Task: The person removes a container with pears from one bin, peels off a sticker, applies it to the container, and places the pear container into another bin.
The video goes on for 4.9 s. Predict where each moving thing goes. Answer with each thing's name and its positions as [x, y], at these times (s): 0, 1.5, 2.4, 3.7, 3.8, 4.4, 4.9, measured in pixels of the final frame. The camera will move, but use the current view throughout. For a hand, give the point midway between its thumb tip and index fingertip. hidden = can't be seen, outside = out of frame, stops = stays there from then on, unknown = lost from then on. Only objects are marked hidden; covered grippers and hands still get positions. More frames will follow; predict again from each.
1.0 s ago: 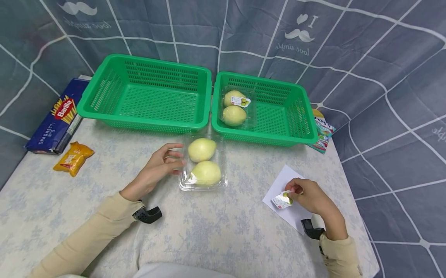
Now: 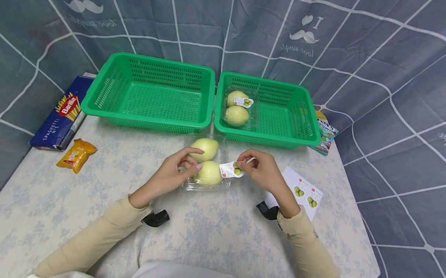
clear plastic container with two pears: [206, 162] [206, 162] [206, 162] [209, 164] [211, 165] [234, 160] [259, 130]
white pear label sticker: [231, 170] [205, 157] [207, 157] [209, 159] [211, 160] [234, 155] [262, 125]
left hand: [199, 160] [195, 152] [197, 158] [185, 157] [186, 158] [207, 155] [237, 123]
right hand: [234, 165] [209, 151] [218, 148] [228, 160] [230, 160] [259, 150] [285, 122]

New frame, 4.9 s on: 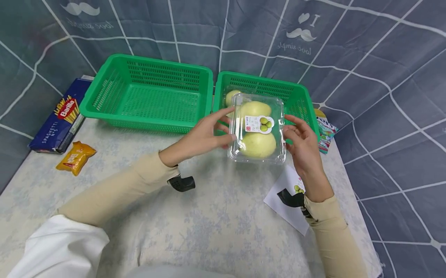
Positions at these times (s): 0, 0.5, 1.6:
clear plastic container with two pears: [257, 129] [275, 111] [276, 116]
white pear label sticker: [259, 124] [278, 106] [279, 110]
left hand: [234, 123] [257, 101] [273, 112]
right hand: [282, 121] [298, 105] [289, 111]

